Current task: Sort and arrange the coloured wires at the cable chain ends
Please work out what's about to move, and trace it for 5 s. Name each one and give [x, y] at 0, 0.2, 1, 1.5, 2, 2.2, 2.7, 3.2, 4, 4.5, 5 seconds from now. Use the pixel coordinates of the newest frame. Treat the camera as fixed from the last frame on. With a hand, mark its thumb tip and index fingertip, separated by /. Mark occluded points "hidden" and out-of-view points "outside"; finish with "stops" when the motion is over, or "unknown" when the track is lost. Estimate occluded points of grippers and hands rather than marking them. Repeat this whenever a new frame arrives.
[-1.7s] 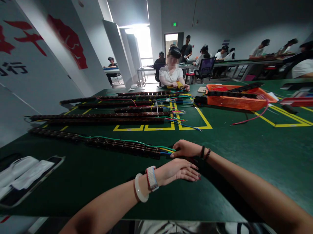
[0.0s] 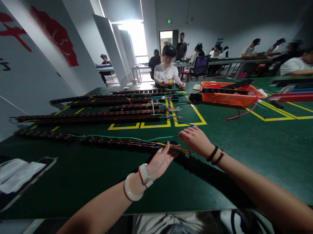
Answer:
yellow wire with red tip: [174, 148] [174, 146] [172, 145] [168, 138] stops
green wire with yellow tip: hidden [175, 149] [170, 147] [176, 150] [175, 147] [172, 146] [171, 143] stops
blue wire with ring terminal: [175, 151] [176, 151] [172, 147] [176, 149] [176, 148] [173, 148] [175, 152] [175, 152] [171, 147] stops
left hand: [170, 143]/[174, 145] [171, 144]/[174, 145] [170, 143]/[176, 146] [170, 143]/[175, 146] [170, 143]/[175, 146] [170, 144]/[175, 146] [170, 143]/[177, 149] [170, 143]/[177, 148] [171, 143]/[176, 149] [180, 150]/[178, 166] [180, 150]/[178, 165]
right hand: [180, 138]/[181, 138] [178, 132]/[178, 133] [177, 148]/[183, 149] [175, 139]/[180, 140] [178, 140]/[184, 142] [175, 147]/[184, 150] [177, 143]/[183, 144] [177, 142]/[183, 143] [175, 149]/[183, 155] [177, 151]/[181, 155] [175, 142]/[181, 140]

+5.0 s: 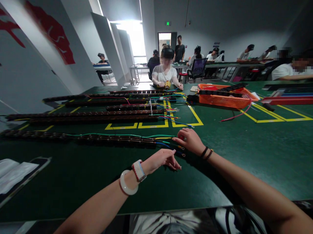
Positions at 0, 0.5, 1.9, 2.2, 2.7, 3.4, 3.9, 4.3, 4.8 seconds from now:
long green wire with red tip: [164, 135] [163, 138] [156, 141] [155, 141] [164, 148] [166, 150] [166, 132] stops
yellow wire with red tip: [167, 138] [166, 140] [160, 142] [159, 142] [172, 147] [173, 148] [174, 148] [174, 147] [168, 145]
green wire with yellow tip: [169, 143] [167, 143] hidden hidden [170, 149] [174, 151] [173, 149] [174, 149] [170, 147]
blue wire with ring terminal: [170, 148] [170, 148] [159, 145] [157, 145] [174, 146] [174, 147] [175, 148] [175, 150] [167, 146]
left hand: [177, 150]/[175, 164] [178, 150]/[174, 165] [167, 145]/[170, 143] [167, 144]/[171, 144] [168, 143]/[171, 144] [166, 140]/[172, 144] [168, 142]/[173, 144] [168, 144]/[173, 145] [168, 145]/[172, 144]
right hand: [173, 141]/[178, 140] [170, 148]/[171, 141] [171, 149]/[169, 146] [171, 155]/[166, 147] [185, 160]/[190, 163] [180, 165]/[183, 169] [181, 130]/[184, 130] [179, 134]/[181, 133] [175, 147]/[183, 146]

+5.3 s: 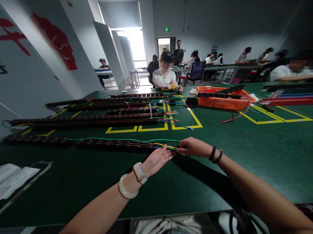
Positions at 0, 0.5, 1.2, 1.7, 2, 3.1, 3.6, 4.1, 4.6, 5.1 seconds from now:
yellow wire with red tip: [171, 147] [168, 141] stops
green wire with yellow tip: [170, 150] [172, 149] [173, 148] [173, 148] [172, 148] [168, 143] stops
left hand: [168, 146]/[172, 148] [168, 147]/[172, 148] [168, 147]/[172, 147] [168, 147]/[172, 147] [168, 147]/[172, 147] [166, 147]/[169, 150] [166, 147]/[170, 150] [167, 146]/[172, 150] [174, 150]/[175, 164] [175, 150]/[175, 164]
right hand: [177, 150]/[184, 152] [176, 141]/[180, 142] [174, 137]/[177, 137] [180, 138]/[179, 139] [179, 142]/[178, 140] [176, 144]/[180, 144] [173, 147]/[179, 150] [171, 155]/[179, 160] [173, 154]/[177, 157] [172, 148]/[180, 151]

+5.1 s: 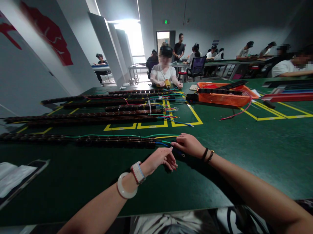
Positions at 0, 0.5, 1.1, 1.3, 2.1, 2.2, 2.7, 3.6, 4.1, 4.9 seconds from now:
long green wire with red tip: [163, 135] [163, 135] [160, 137] [159, 137] [163, 141] [165, 141] [167, 143] [163, 132] stops
yellow wire with red tip: [166, 137] [166, 137] [162, 139] [161, 139] [168, 142] [170, 142] [172, 143] stops
blue wire with ring terminal: [167, 146] [167, 146] [163, 144] [159, 142] [170, 141] [172, 140] [172, 140] [172, 140] [175, 141] [171, 142]
left hand: [175, 147]/[175, 161] [174, 147]/[176, 162] [173, 147]/[176, 154] [169, 144]/[173, 148] [170, 141]/[173, 141] stops
right hand: [172, 145]/[180, 148] [169, 143]/[168, 133] [166, 146]/[171, 145] [166, 143]/[172, 144] [177, 152]/[172, 147] [182, 153]/[181, 149] [183, 156]/[189, 159] [180, 131]/[185, 133] [180, 130]/[184, 132] [182, 156]/[187, 148]

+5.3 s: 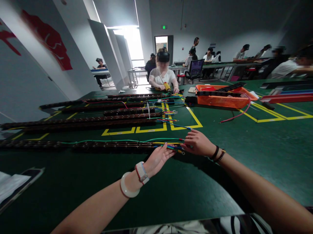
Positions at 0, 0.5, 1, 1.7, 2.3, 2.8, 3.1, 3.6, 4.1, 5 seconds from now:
left hand: [168, 144]/[173, 145] [169, 145]/[174, 146] [169, 146]/[173, 146] [169, 145]/[175, 146] [169, 145]/[175, 151] [168, 145]/[174, 150] [169, 145]/[174, 150] [168, 144]/[175, 149] [181, 155]/[182, 169] [182, 158]/[181, 173]
right hand: [181, 146]/[187, 148] [177, 138]/[182, 142] [179, 142]/[185, 143] [179, 157]/[183, 153] [178, 146]/[184, 150] [177, 146]/[183, 147] [175, 152]/[181, 154] [175, 151]/[183, 155] [175, 152]/[183, 155] [175, 151]/[184, 153]

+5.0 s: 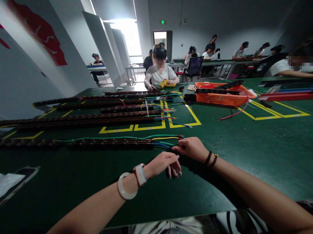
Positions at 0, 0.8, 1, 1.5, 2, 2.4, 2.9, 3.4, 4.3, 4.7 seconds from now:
long green wire with red tip: [162, 135] [162, 135] [162, 135] [158, 138] [157, 139] [155, 141] [157, 143] [166, 147] [165, 135] [162, 132]
yellow wire with red tip: [166, 138] [166, 138] [166, 138] [160, 140] [160, 141] [158, 142] [166, 145] [171, 147] stops
green wire with yellow tip: [167, 143] [167, 143] [167, 143] [160, 142] hidden hidden hidden [171, 146] stops
blue wire with ring terminal: [166, 147] [166, 148] [166, 148] [159, 144] [162, 144] [163, 144] [166, 144] [172, 144] stops
left hand: [181, 155]/[180, 170] [181, 156]/[181, 171] [182, 156]/[181, 171] [177, 151]/[181, 161] [165, 145]/[168, 144] [163, 145]/[165, 143] [165, 142]/[169, 142] stops
right hand: [174, 148]/[183, 150] [169, 132]/[163, 130] [163, 135]/[161, 132] [163, 147]/[170, 144] [166, 143]/[168, 145] [164, 147]/[162, 145] [172, 153]/[169, 145] [182, 162]/[189, 163] [183, 133]/[188, 137] [175, 129]/[179, 130]

